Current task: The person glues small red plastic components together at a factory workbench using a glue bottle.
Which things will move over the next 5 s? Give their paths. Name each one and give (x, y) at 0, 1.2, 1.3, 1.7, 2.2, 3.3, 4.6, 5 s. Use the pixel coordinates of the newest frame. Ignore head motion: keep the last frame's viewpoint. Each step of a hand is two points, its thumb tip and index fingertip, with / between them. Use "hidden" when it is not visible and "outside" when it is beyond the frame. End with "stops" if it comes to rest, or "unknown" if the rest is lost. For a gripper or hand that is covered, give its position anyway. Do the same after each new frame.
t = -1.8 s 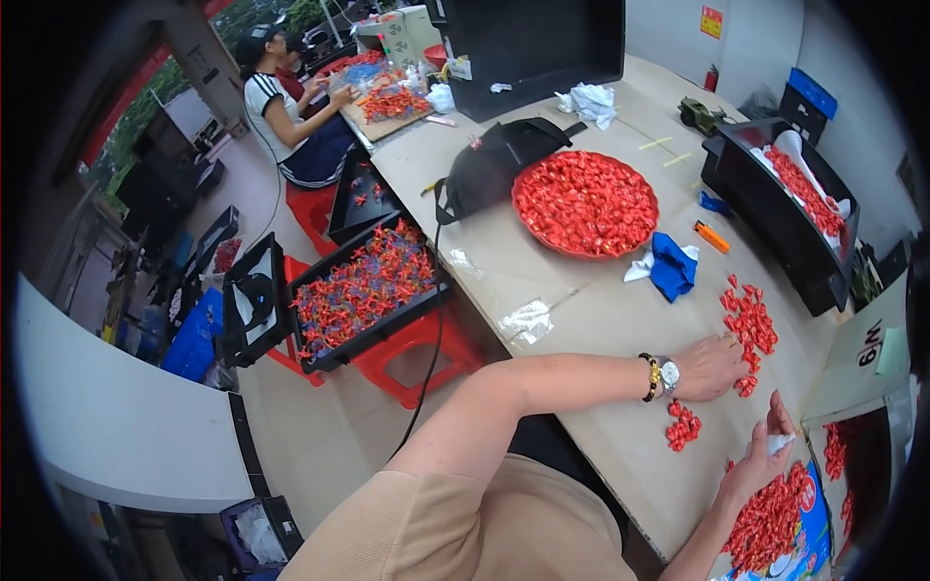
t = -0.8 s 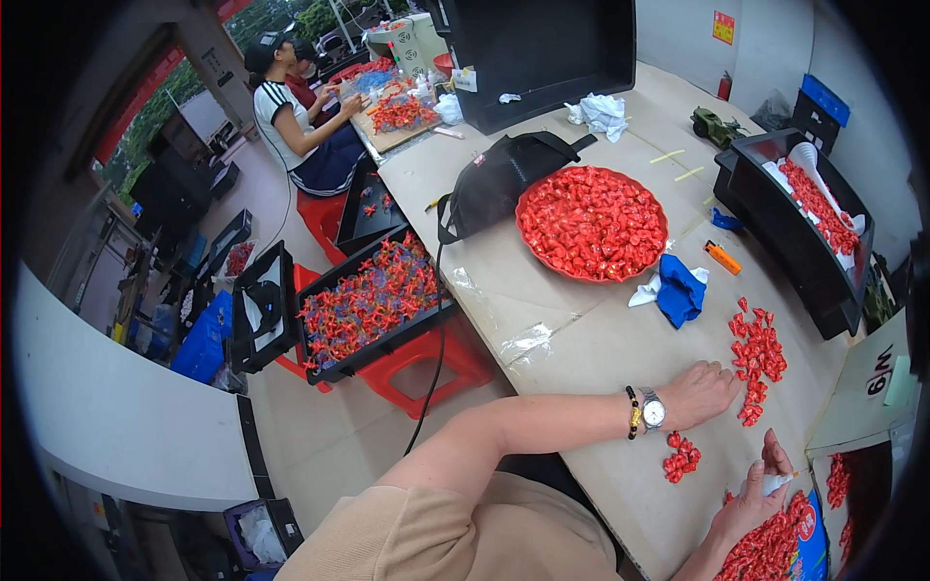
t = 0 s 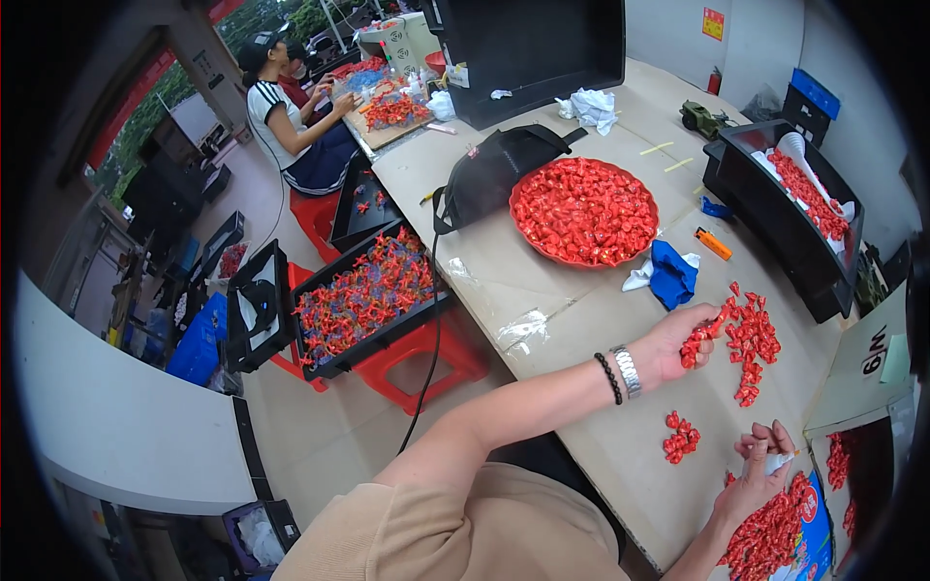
white glue bottle with needle tip: (776, 462) (736, 441) (737, 441) (743, 440) (724, 437) hidden (724, 438) (724, 438)
handful of red plastic parts: (699, 340) (661, 402) (660, 405) (654, 414) (647, 416) stops
left hand: (718, 318)/(721, 323) (692, 370)/(705, 375) (692, 376)/(705, 379) (686, 382)/(697, 387) (677, 373)/(693, 386) (678, 376)/(695, 394) (677, 379)/(692, 388) (678, 383)/(691, 386)
right hand: (764, 438)/(775, 425) (716, 443)/(742, 416) (720, 439)/(741, 418) (727, 441)/(753, 428) (709, 440)/(730, 432) unknown

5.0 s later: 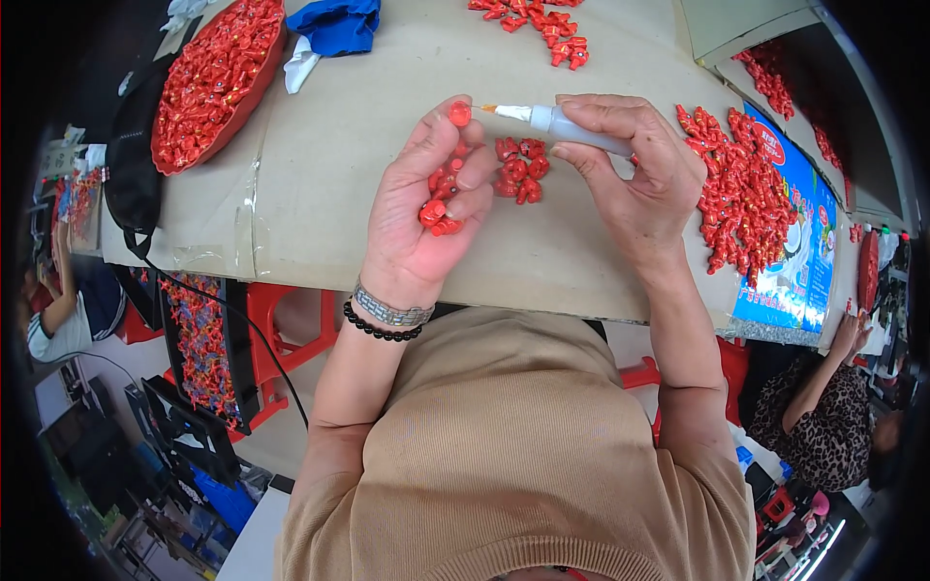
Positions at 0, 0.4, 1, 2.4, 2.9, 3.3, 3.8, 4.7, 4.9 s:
white glue bottle with needle tip: (577, 128) (580, 129) (575, 132) (578, 130) (576, 131) (579, 131) (573, 135) (604, 106) (609, 103)
handful of red plastic parts: (442, 192) (435, 192) (435, 193) (437, 188) (441, 189) (440, 190) (438, 192) (427, 188) (414, 186)
small red plastic part: (459, 113) (448, 110) (446, 104) (448, 118) (455, 122) (454, 120) (449, 113) (439, 111) (427, 109)
left hand: (435, 115)/(462, 103) (432, 113)/(443, 89) (431, 111)/(434, 85) (413, 110)/(466, 112) (424, 111)/(467, 122) (420, 110)/(466, 118) (418, 108)/(456, 100) (418, 116)/(448, 98) (407, 116)/(432, 101)
right hand: (565, 139)/(579, 113) (565, 145)/(581, 115) (556, 149)/(572, 116) (557, 147)/(577, 112) (556, 147)/(575, 114) (558, 149)/(578, 116) (554, 154)/(573, 121) (577, 124)/(594, 83) (578, 119)/(586, 76)

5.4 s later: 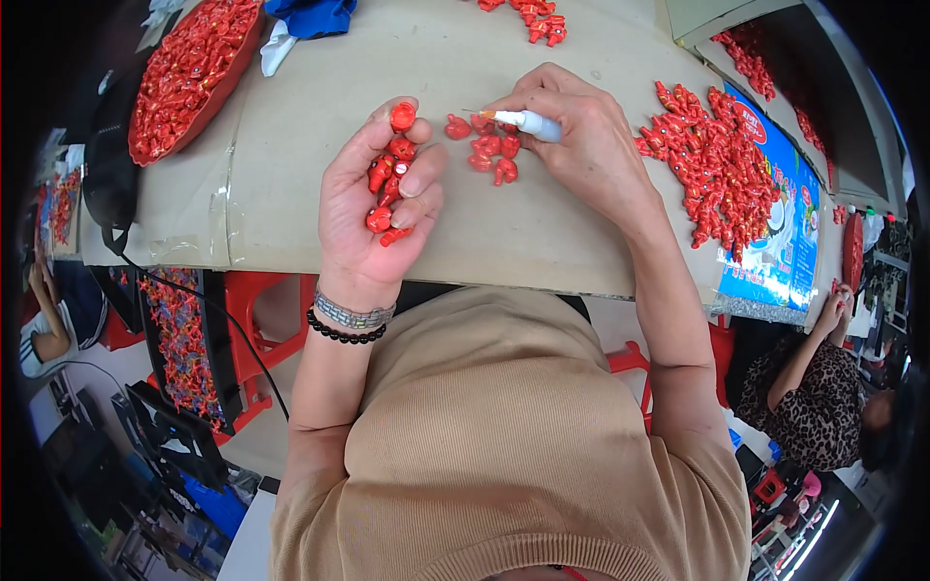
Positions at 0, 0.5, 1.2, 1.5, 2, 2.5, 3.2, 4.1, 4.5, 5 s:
white glue bottle with needle tip: (538, 126) (576, 92) (583, 118) (574, 132) (557, 146) (554, 131) (552, 121) (554, 143) (554, 147) (662, 73)
handful of red plastic parts: (388, 183) (416, 212) (456, 218) (459, 230) (460, 226) (459, 222) (457, 222) (453, 223) (458, 223) (412, 183)
small red plastic part: (403, 116) (437, 126) (473, 124) (471, 128) (473, 129) (475, 127) (476, 130) (463, 140) (467, 138) (594, 71)
small red plastic part: hidden (513, 94) (502, 116) (494, 123) (491, 129) (488, 129) (489, 131) (483, 138) (485, 136) (608, 68)
left hand: (381, 121)/(408, 102) (407, 126)/(437, 115) (442, 117)/(463, 139) (448, 122)/(459, 150) (466, 129)/(470, 141) (470, 133)/(469, 145) (466, 127)/(465, 140) (466, 148)/(454, 127) (468, 152)/(459, 135) (399, 112)/(443, 94)
right hand: (526, 131)/(506, 112) (523, 100)/(521, 82) (516, 121)/(515, 97) (511, 128)/(511, 108) (519, 132)/(518, 122) (497, 136)/(502, 123) (491, 127)/(499, 131) (489, 148)/(499, 133) (493, 147)/(495, 135) (616, 73)/(618, 69)

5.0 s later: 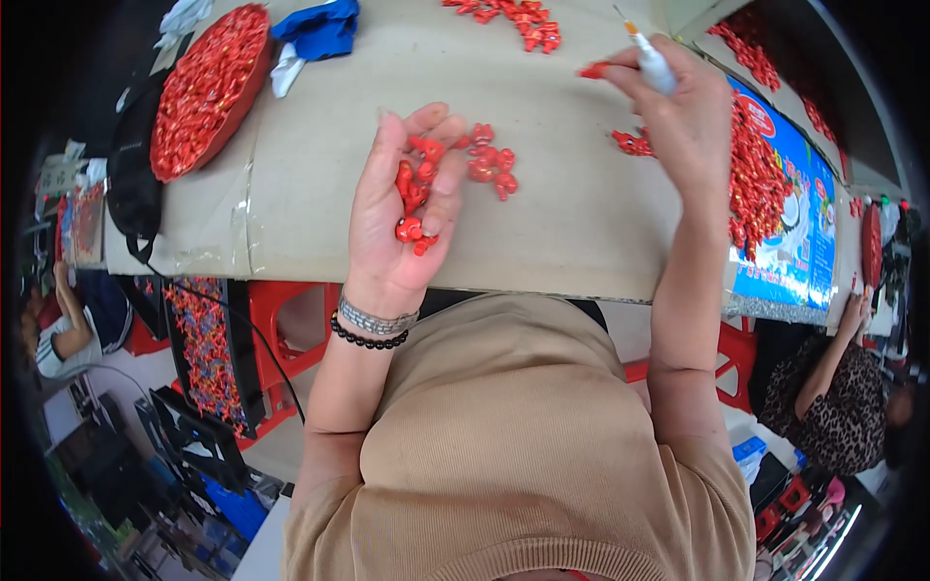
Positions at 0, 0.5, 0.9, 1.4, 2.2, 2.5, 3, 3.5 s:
white glue bottle with needle tip: (655, 68) (651, 79) (588, 87) (540, 107) (527, 117) stops
handful of red plastic parts: (416, 192) (412, 204) (417, 211) (414, 211) (416, 216) stops
small red plastic part: hidden (438, 140) (433, 130) (424, 124) (426, 131) (424, 130) (419, 128) (411, 125)
left hand: (399, 125)/(441, 106) (408, 127)/(442, 105) (391, 123)/(431, 115) (389, 125)/(426, 125) (394, 129)/(431, 129) (393, 131)/(428, 124) (389, 131)/(420, 122) (392, 135)/(401, 113)
right hand: (610, 72)/(612, 68) (650, 91)/(658, 77) (568, 104)/(574, 60) (542, 114)/(537, 77) (540, 117)/(524, 90) (542, 115)/(528, 87) (543, 115)/(531, 88) (539, 121)/(527, 86)

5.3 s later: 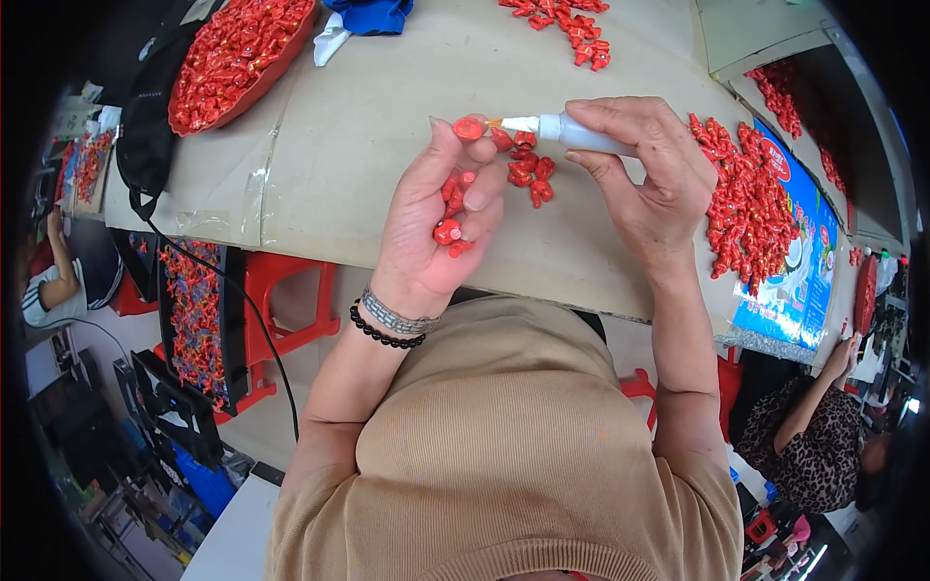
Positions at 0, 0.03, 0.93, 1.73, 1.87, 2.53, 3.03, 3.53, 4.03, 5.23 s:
white glue bottle with needle tip: (580, 132) (580, 132) (579, 133) (579, 133) (577, 133) (572, 141) (569, 139) (645, 116) (556, 150) (626, 135)
small red plastic part: (468, 129) (469, 129) (454, 134) (453, 143) (452, 144) (459, 148) (463, 149) (442, 141) (447, 138) (497, 130)
left hand: (431, 120)/(477, 131) (431, 120)/(477, 133) (419, 115)/(467, 136) (423, 106)/(458, 166) (423, 107)/(454, 168) (429, 112)/(462, 169) (431, 112)/(467, 170) (407, 109)/(450, 164) (409, 109)/(456, 160) (464, 119)/(491, 135)
right hand: (581, 138)/(584, 106) (581, 139)/(584, 107) (580, 141)/(579, 107) (576, 145)/(577, 108) (574, 148)/(573, 109) (569, 154)/(568, 116) (567, 153)/(565, 115) (600, 116)/(605, 96) (541, 147)/(524, 127) (558, 127)/(558, 115)

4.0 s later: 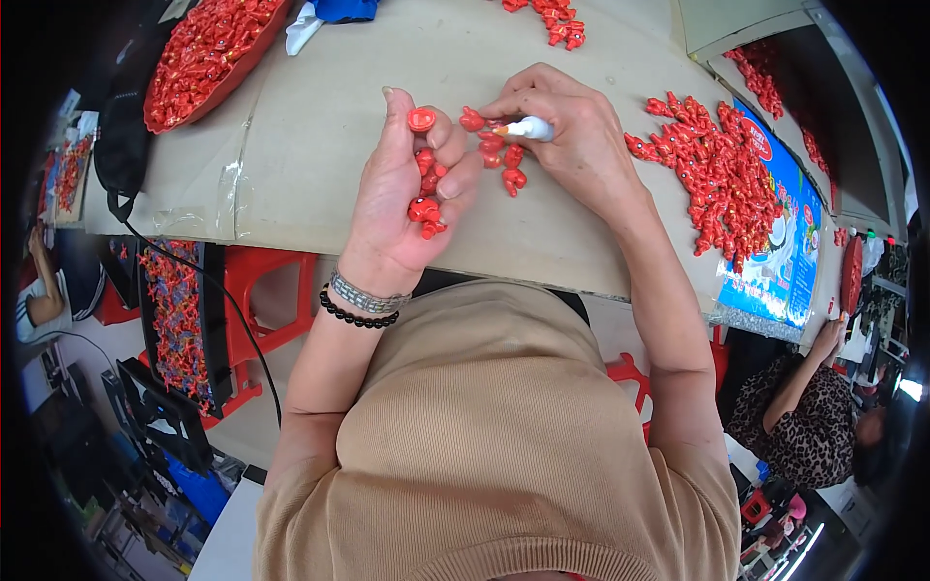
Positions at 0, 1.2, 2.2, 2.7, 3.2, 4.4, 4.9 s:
white glue bottle with needle tip: (533, 129) (604, 110) (593, 122) (579, 133) (567, 148) (571, 142) (692, 84)
handful of red plastic parts: (427, 195) (445, 200) (457, 211) (458, 214) (458, 221) (462, 205) (418, 180)
small red plastic part: (421, 119) (471, 109) (490, 120) (486, 124) (483, 132) (495, 123) (626, 79)
small red plastic part: hidden (530, 109) (517, 112) (508, 121) (500, 135) (508, 124) (642, 77)
left hand: (383, 91)/(430, 140) (438, 99)/(466, 115) (463, 108)/(479, 133) (460, 109)/(469, 142) (473, 122)/(468, 147) (479, 107)/(480, 136) (431, 99)/(463, 98)
right hand: (517, 128)/(500, 107) (534, 103)/(534, 93) (528, 116)/(528, 96) (515, 128)/(517, 109) (504, 145)/(507, 124) (510, 132)/(516, 114) (652, 81)/(654, 74)

